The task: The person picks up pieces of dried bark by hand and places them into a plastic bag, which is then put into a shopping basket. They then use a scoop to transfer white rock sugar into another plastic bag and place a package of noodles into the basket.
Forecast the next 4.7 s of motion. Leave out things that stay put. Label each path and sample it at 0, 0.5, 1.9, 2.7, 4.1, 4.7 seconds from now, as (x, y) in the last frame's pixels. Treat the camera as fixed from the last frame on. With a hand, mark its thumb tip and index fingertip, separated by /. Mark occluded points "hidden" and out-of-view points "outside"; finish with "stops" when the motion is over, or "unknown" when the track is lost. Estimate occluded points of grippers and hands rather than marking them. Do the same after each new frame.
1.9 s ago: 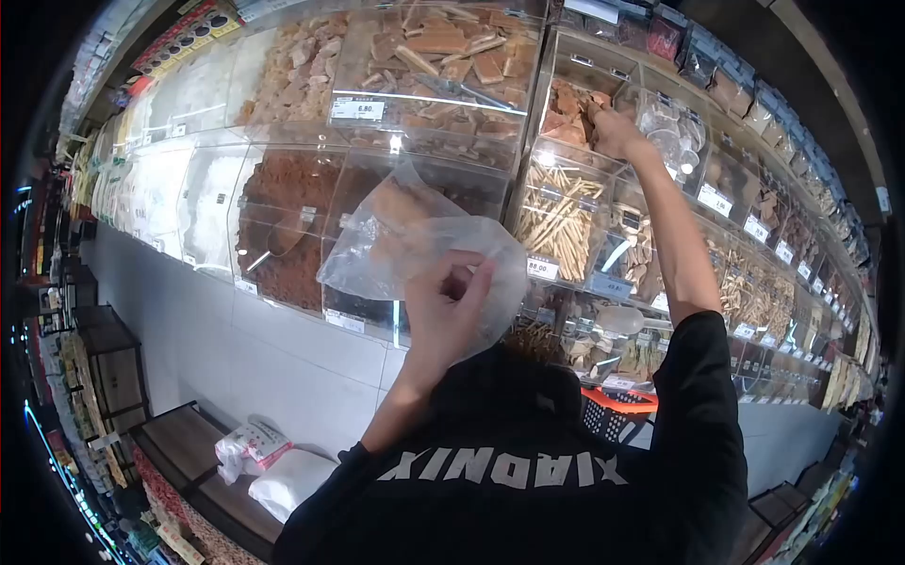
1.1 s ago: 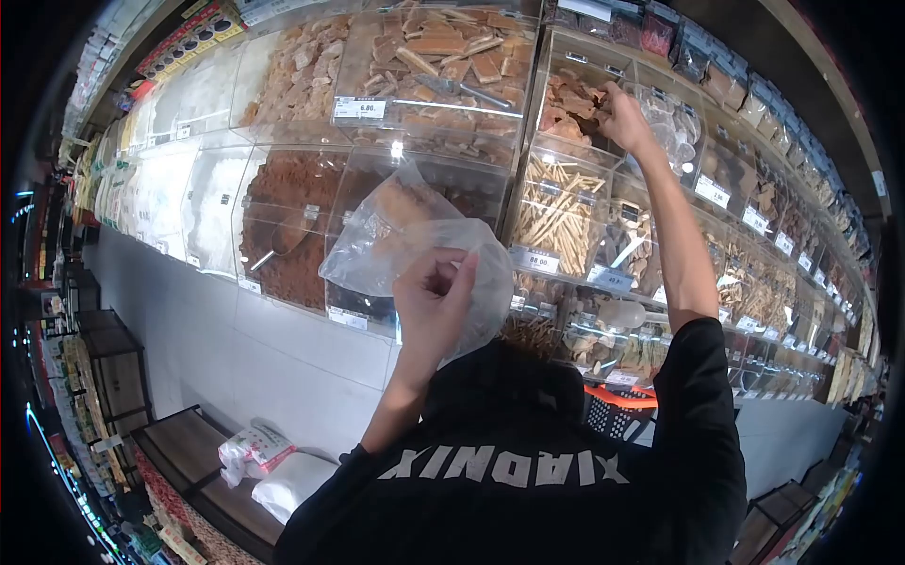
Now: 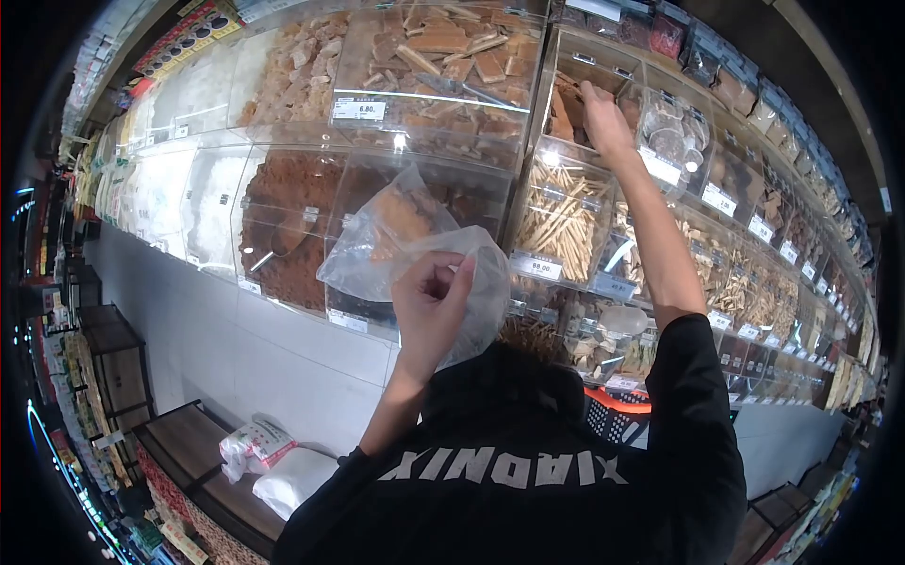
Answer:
clear plastic bag with bark: (406, 254) (405, 253) hidden (401, 260) (374, 287) (391, 268)
handful of dried bark pieces: hidden hidden (587, 105) (617, 118) (392, 237) hidden
right hand: (591, 105)/(592, 92) (552, 136)/(576, 111) (583, 113)/(600, 104) (609, 132)/(617, 124) (396, 228)/(396, 212) (467, 309)/(452, 299)

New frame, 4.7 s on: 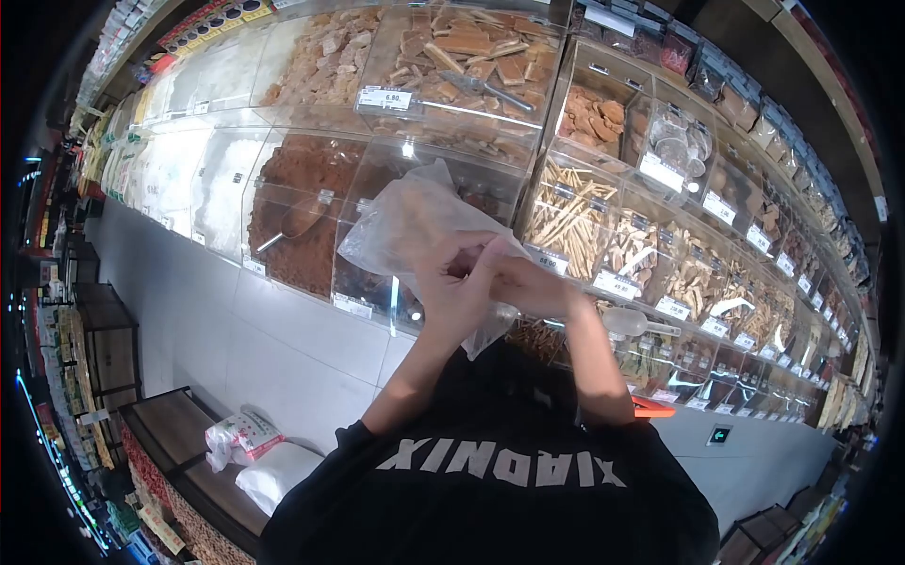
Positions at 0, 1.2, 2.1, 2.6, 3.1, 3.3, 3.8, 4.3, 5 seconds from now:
clear plastic bag with bark: (417, 230) (436, 213) (418, 222) (411, 233) (397, 247) (398, 239) (438, 251) (505, 405) (600, 534)
handful of dried bark pieces: hidden (599, 110) (597, 181) (414, 247) (356, 263) (357, 259) hidden hidden hidden
left hand: (503, 243)/(501, 240) (506, 229)/(505, 230) (490, 221)/(491, 221) (497, 243)/(497, 239) (492, 251)/(490, 246) (470, 243)/(470, 239) (443, 254)/(443, 251) (446, 382)/(447, 385) (629, 511)/(626, 509)
right hand: (484, 282)/(468, 273) (583, 122)/(610, 101) (596, 207)/(598, 190) (463, 304)/(463, 279) (437, 282)/(436, 264) (483, 303)/(493, 291) (499, 303)/(491, 324) (588, 416)/(575, 417) (602, 554)/(593, 548)

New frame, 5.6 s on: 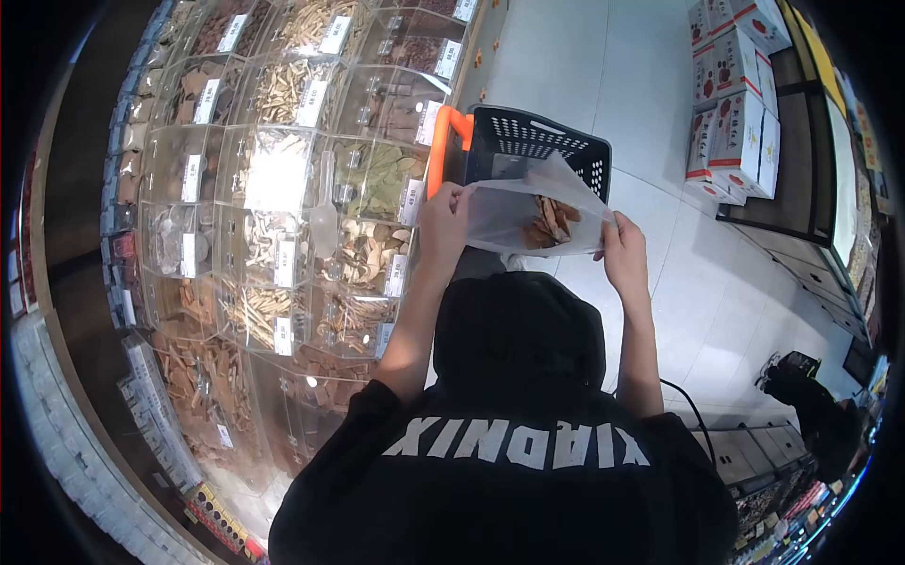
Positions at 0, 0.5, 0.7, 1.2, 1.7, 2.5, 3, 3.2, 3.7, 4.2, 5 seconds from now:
clear plastic bag with bark: (540, 212) (545, 177) (537, 176) (515, 186) (555, 185) stops
black shopping basket with orange handle: (534, 158) (534, 158) (534, 158) (534, 158) (534, 158) (521, 154) (545, 164) (553, 160) (573, 141) (558, 141) (560, 169)
left hand: (471, 191)/(465, 198) (496, 172)/(487, 172) (494, 169)/(488, 169) (487, 193)/(486, 187) (499, 160)/(496, 164) (444, 150)/(447, 126) (470, 182)/(482, 157) (498, 202)/(505, 181) (552, 218)/(547, 208) (575, 230)/(570, 224) (535, 234)/(511, 209)
right hand: (609, 219)/(602, 231) (603, 194)/(604, 201) (587, 197)/(588, 204) (540, 201)/(542, 209) (524, 204)/(527, 213) (428, 174)/(424, 171) (481, 224)/(489, 228) (516, 238)/(525, 235) (576, 232)/(584, 227) (600, 226)/(607, 223) (560, 239)/(564, 234)

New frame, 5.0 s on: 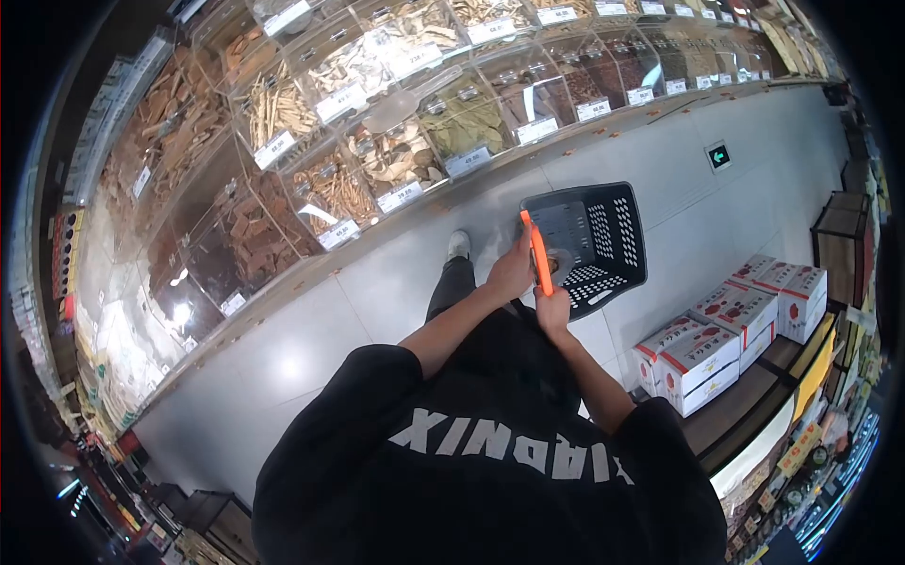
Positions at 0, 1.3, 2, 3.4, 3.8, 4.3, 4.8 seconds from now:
black shopping basket with orange handle: (583, 247) (523, 287) (487, 323) (402, 362) (366, 368) (335, 373) (303, 371)
left hand: (530, 268)/(532, 235) (463, 307)/(464, 304) (466, 415)/(460, 411) (483, 385)/(479, 380) (434, 386)/(429, 381) (389, 388)/(386, 384) (347, 381)/(345, 381)
right hand: (539, 289)/(543, 289) (460, 326)/(463, 332) (473, 424)/(478, 420) (484, 378)/(483, 368) (430, 378)/(429, 367) (383, 375)/(383, 363) (337, 370)/(335, 361)

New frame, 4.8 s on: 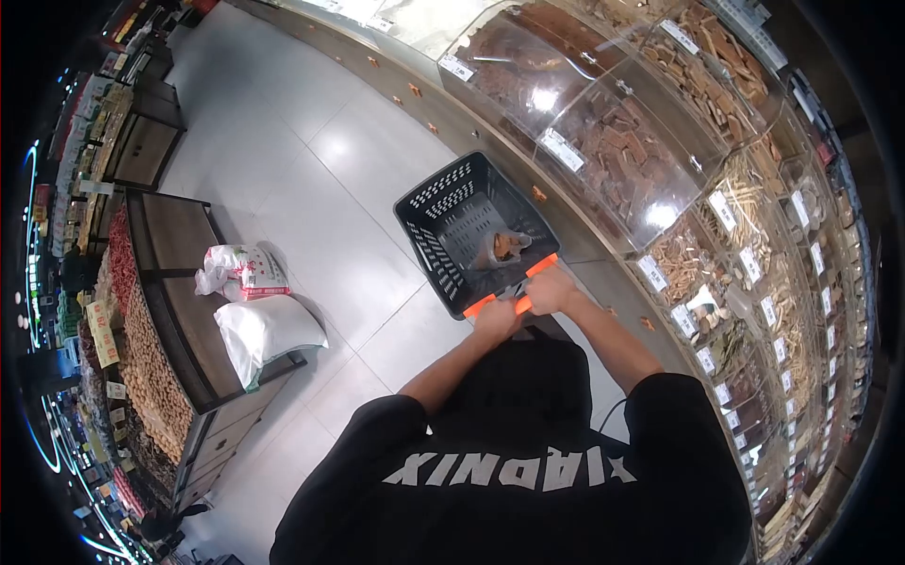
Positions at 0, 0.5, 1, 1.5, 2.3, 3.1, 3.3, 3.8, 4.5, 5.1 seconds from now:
black shopping basket with orange handle: (475, 233) (452, 187) (413, 153) (374, 129) (338, 95) (320, 86) (310, 79) (291, 66) (280, 45) (272, 36)
left hand: (522, 315)/(515, 310) (484, 259)/(477, 259) (448, 209)/(440, 209) (406, 164)/(400, 166) (358, 117)/(355, 121) (349, 113)/(353, 118) (332, 103)/(336, 108) (297, 91)/(299, 92) (279, 61)/(279, 65) (270, 48)/(269, 51)
right hand: (540, 306)/(545, 299) (505, 246)/(507, 242) (464, 191)/(466, 189) (416, 148)/(422, 143) (366, 103)/(373, 99) (361, 100)/(368, 98) (345, 92)/(352, 89) (308, 76)/(312, 76) (287, 52)/(292, 51) (276, 37)/(279, 38)

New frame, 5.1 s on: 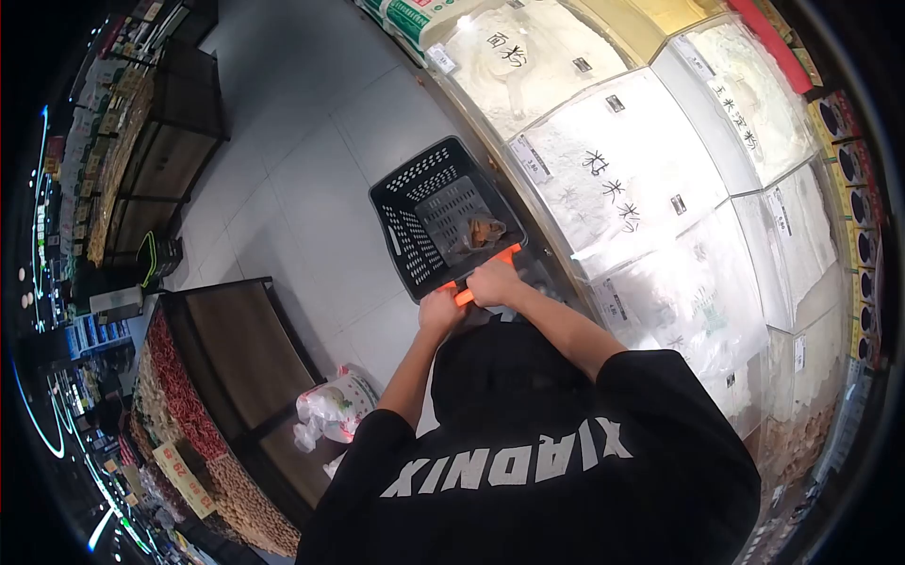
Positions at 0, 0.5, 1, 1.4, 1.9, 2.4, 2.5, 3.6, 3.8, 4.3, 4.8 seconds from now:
black shopping basket with orange handle: (445, 219) (431, 188) (421, 171) (417, 165) (414, 160) (419, 165) stops
clear plastic bag with green print: (696, 299) (696, 299) (696, 299) (696, 299) (696, 299) (696, 299) (696, 299) (678, 309) (668, 313) (602, 328) (585, 366)
left hand: (466, 304)/(458, 300) (437, 261)/(432, 257) (418, 225)/(414, 223) (415, 215)/(412, 214) (421, 211)/(415, 207) (590, 238)/(587, 220) (631, 262)/(629, 243) (610, 307)/(613, 297) (591, 317)/(595, 307) (535, 341)/(539, 332) (529, 314)/(551, 328)
right hand: (485, 294)/(488, 290) (454, 249)/(458, 244) (435, 216)/(442, 209) (438, 208)/(436, 185) (505, 238)/(517, 218) (575, 312)/(577, 316) (586, 320)/(584, 323) (655, 362)/(649, 364) (644, 368)/(636, 372) (595, 380)/(587, 385) (577, 439)/(572, 439)

